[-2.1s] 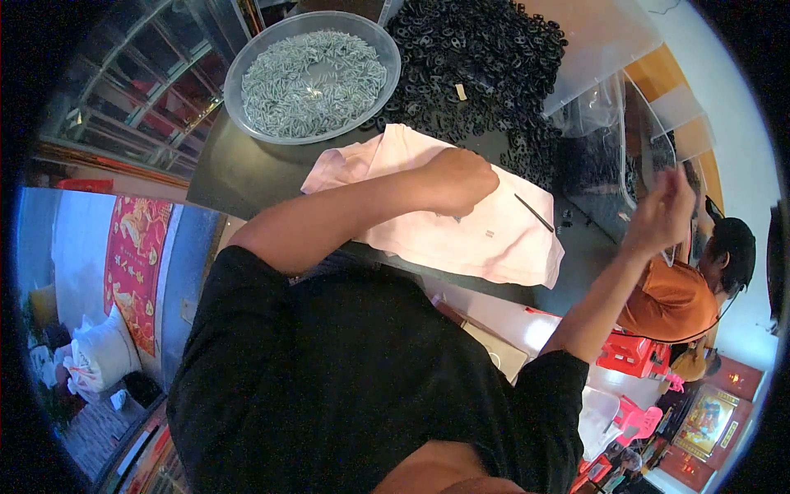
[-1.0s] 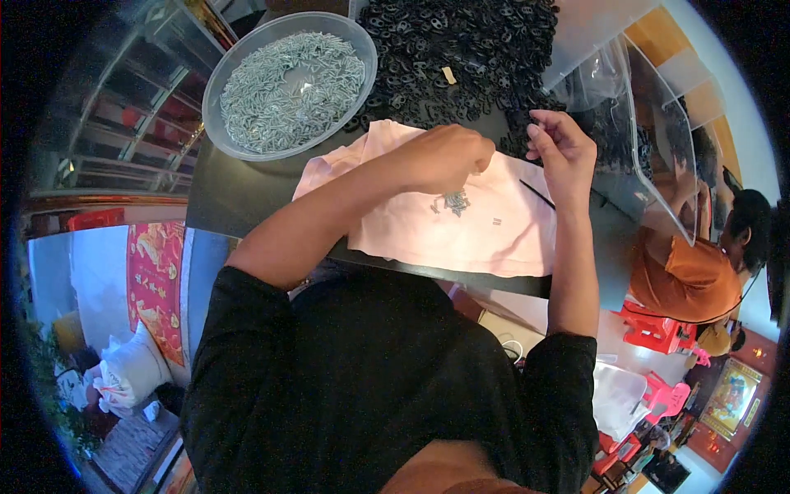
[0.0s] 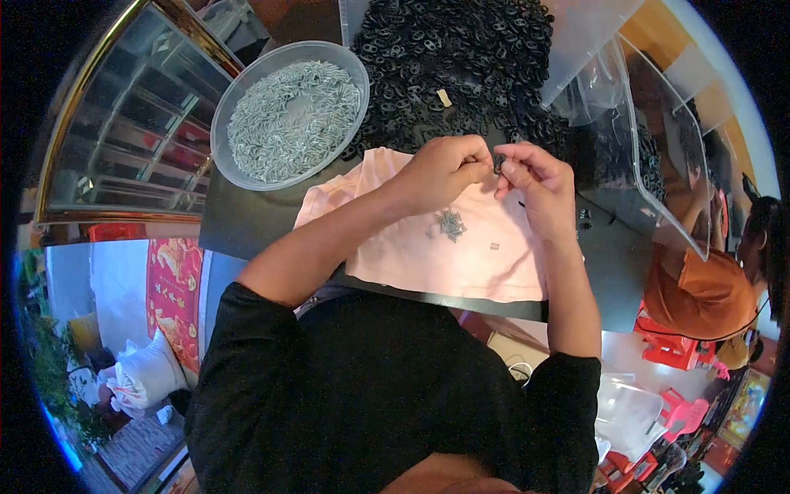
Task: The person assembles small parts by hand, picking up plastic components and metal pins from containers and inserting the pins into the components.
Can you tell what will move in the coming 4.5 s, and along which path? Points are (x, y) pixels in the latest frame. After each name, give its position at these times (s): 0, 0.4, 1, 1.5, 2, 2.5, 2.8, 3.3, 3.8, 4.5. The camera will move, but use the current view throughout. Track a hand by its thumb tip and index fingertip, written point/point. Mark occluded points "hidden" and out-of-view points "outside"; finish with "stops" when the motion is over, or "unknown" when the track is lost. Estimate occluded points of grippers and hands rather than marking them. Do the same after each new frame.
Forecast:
black plastic buckle piece: (499, 162) (500, 163) (500, 166) (498, 167) (488, 163) (536, 138) (529, 134) (536, 135) (519, 146) (514, 151)
black plastic buckle piece: hidden hidden hidden hidden hidden hidden hidden (484, 89) (491, 133) (498, 143)
small metal pin: (492, 167) (495, 161) (495, 165) (493, 165) (484, 160) hidden hidden hidden (513, 142) (509, 148)
left hand: (483, 172)/(479, 172) (488, 169)/(484, 169) (487, 170)/(481, 170) (486, 172)/(480, 172) (479, 165)/(471, 166) (471, 93)/(470, 86) (464, 65)/(459, 52) (490, 85)/(487, 84) (482, 132)/(490, 130) (489, 141)/(492, 142)
right hand: (505, 165)/(497, 151) (505, 166)/(497, 154) (505, 169)/(498, 157) (504, 172)/(496, 157) (493, 168)/(485, 153) (539, 141)/(534, 131) (534, 137)/(530, 129) (541, 139)/(538, 131) (527, 148)/(523, 139) (520, 151)/(516, 143)

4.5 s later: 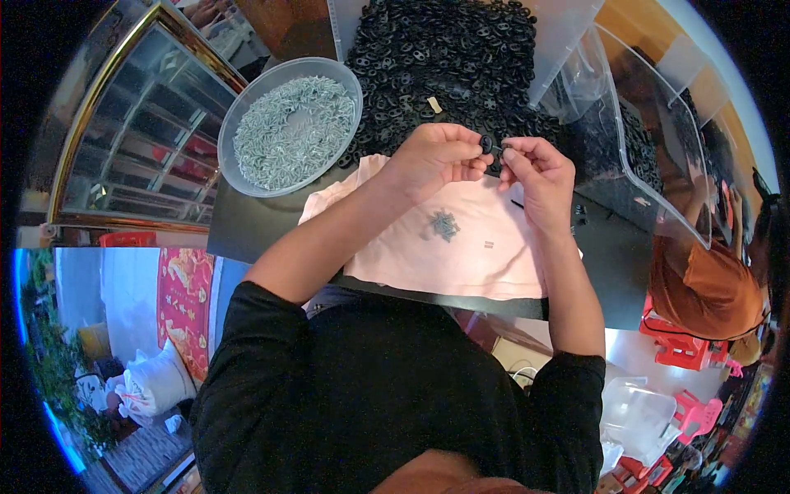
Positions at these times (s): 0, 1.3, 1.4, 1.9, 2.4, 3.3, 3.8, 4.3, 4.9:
black plastic buckle piece: (502, 151) (500, 151) (500, 152) (495, 154) (489, 157) (485, 175) (487, 174) hidden hidden
black plastic buckle piece: (486, 144) (486, 144) (486, 144) (487, 143) (490, 143) (483, 173) (485, 172) hidden hidden
left hand: (477, 143)/(481, 144) (479, 147)/(484, 143) (478, 145)/(482, 143) (480, 149)/(482, 143) (484, 148)/(485, 139) (473, 177)/(468, 180) (478, 184)/(473, 186) (474, 154)/(472, 152) (472, 180)/(470, 173)
right hand: (508, 150)/(504, 143) (506, 153)/(505, 146) (506, 154)/(505, 147) (503, 155)/(502, 149) (500, 154)/(500, 145) (484, 187)/(478, 161) (486, 180)/(484, 166) (683, 146)/(692, 130) (501, 166)/(503, 154)

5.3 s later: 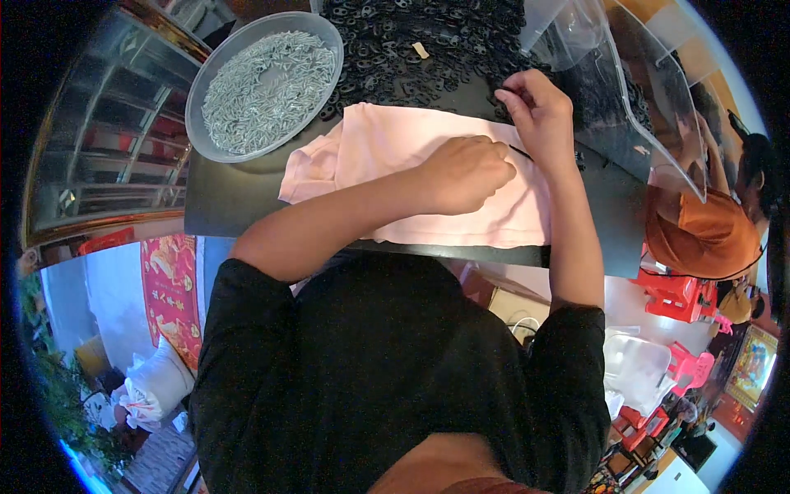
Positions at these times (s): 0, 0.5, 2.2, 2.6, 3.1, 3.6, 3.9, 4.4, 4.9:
black plastic buckle piece: (500, 89) (495, 90) (515, 75) (511, 75) (502, 81) (502, 84) (492, 93) (484, 100) (480, 99)
small metal pin: (490, 156) (490, 113) (512, 74) (508, 75) (498, 78) (497, 82) (486, 87) (481, 93) hidden
left hand: (489, 188)/(488, 179) (479, 134)/(480, 128) (436, 33)/(433, 24) (426, 14)/(424, 4) (467, 78)/(471, 72) (458, 86)/(463, 79) (456, 87)/(462, 77) (460, 90)/(461, 84) (464, 89)/(464, 82)
right hand: (505, 91)/(513, 89) (503, 89)/(498, 81) (518, 81)/(514, 69) (513, 80)/(510, 68) (510, 82)/(507, 71) (508, 87)/(504, 75) (499, 94)/(495, 85) (491, 97)/(489, 89) (488, 98)/(487, 90)

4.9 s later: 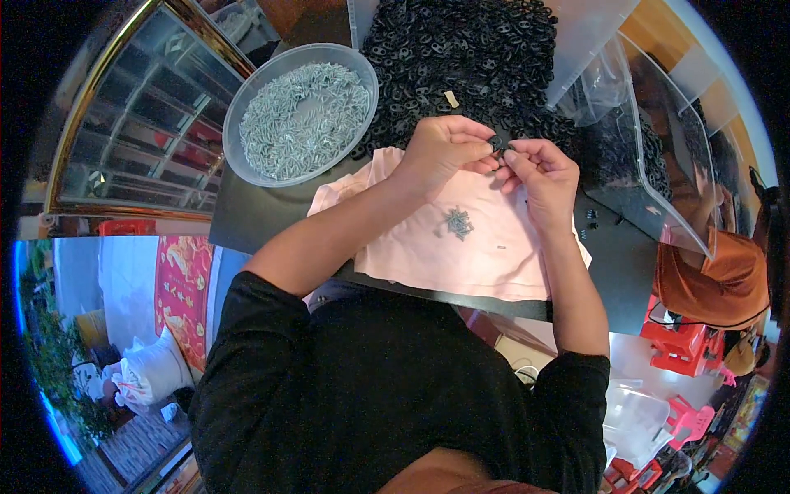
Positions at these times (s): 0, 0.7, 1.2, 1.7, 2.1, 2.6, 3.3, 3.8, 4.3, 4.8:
black plastic buckle piece: (502, 154) (499, 151) (495, 153) (495, 165) (496, 166) (496, 163) (494, 169) (500, 172) hidden hidden
black plastic buckle piece: (499, 141) (498, 142) (491, 144) (495, 162) (495, 164) (496, 160) (494, 166) (499, 169) hidden hidden
left hand: (488, 143)/(489, 136) (490, 144)/(490, 136) (488, 147)/(488, 132) (488, 161)/(485, 136) (487, 164)/(484, 147) (489, 161)/(484, 148) (485, 169)/(480, 153) (494, 169)/(484, 158) (476, 134)/(471, 135) (485, 156)/(481, 152)
right hand: (510, 154)/(511, 146) (506, 154)/(507, 145) (499, 166)/(497, 140) (496, 174)/(494, 155) (493, 179)/(496, 157) (496, 176)/(499, 153) (494, 180)/(493, 158) (499, 181)/(495, 157) (686, 151)/(692, 134) (515, 246)/(517, 241)

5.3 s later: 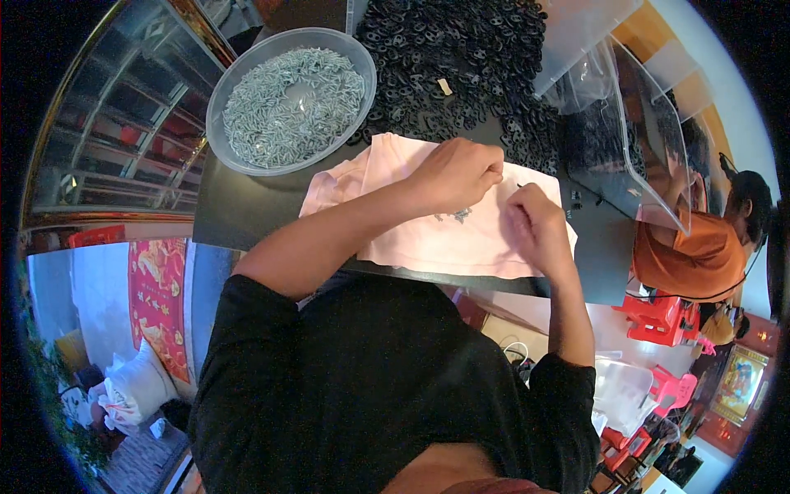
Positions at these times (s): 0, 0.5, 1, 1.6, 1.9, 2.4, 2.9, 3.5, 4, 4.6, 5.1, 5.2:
small metal pin: (489, 188) (478, 150) (465, 112) (467, 116) (466, 114) hidden hidden (490, 130) stops
left hand: (494, 177)/(488, 177) (481, 141)/(478, 142) (462, 111)/(461, 113) (466, 116)/(463, 117) (464, 113)/(463, 116) (466, 109)/(462, 122) (477, 129)/(474, 132) (484, 132)/(481, 138) stops
right hand: (514, 210)/(516, 206) (501, 141)/(498, 128) (491, 120)/(494, 112) (499, 128)/(502, 119) (512, 125)/(511, 120) (505, 135)/(508, 130) (501, 139)/(493, 134) (499, 144)/(494, 130) (500, 144)/(495, 128) (504, 143)/(499, 127) (497, 147)/(493, 132) (497, 144)/(492, 130)

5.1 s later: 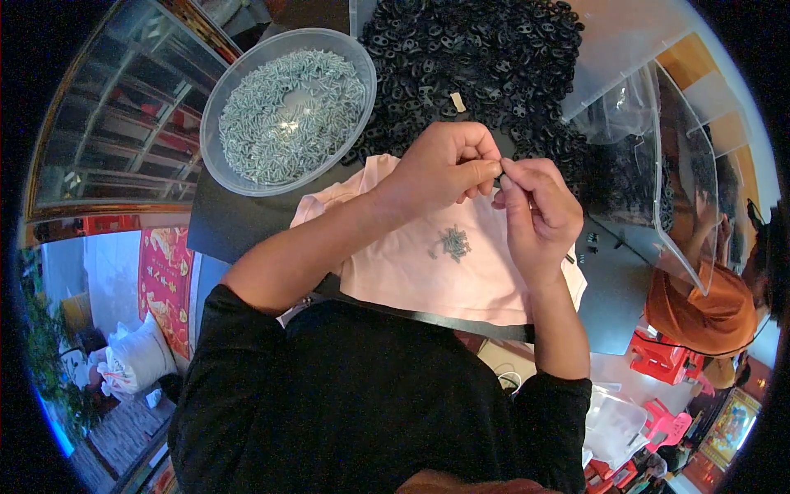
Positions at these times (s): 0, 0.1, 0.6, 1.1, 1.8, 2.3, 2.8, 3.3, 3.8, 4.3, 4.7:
black plastic buckle piece: (499, 179) (499, 176) (506, 169) (556, 148) (549, 142) (545, 147) (531, 155) (532, 158) stops
black plastic buckle piece: hidden hidden hidden hidden hidden (494, 131) (502, 148) (500, 144) (500, 141) (502, 144) (509, 159)
small metal pin: (504, 165) (504, 165) (505, 165) (552, 140) (544, 137) (539, 143) (525, 150) (526, 152) (526, 151) (525, 150) hidden
left hand: (498, 169)/(493, 172) (497, 163)/(493, 167) (498, 159)/(495, 164) (444, 84)/(444, 89) (451, 106)/(448, 98) (483, 139)/(490, 125) (489, 157)/(496, 148) (490, 145)/(494, 146) (487, 142)/(496, 146) (491, 146)/(496, 145) (499, 162)/(498, 155)
right hand: (508, 181)/(505, 164) (509, 177)/(505, 161) (508, 173)/(507, 157) (565, 149)/(561, 141) (557, 144)/(554, 136) (552, 148)/(549, 139) (539, 156)/(537, 145) (541, 158)/(540, 147) (541, 159)/(542, 151) (541, 158)/(539, 151) (540, 158)/(533, 153)

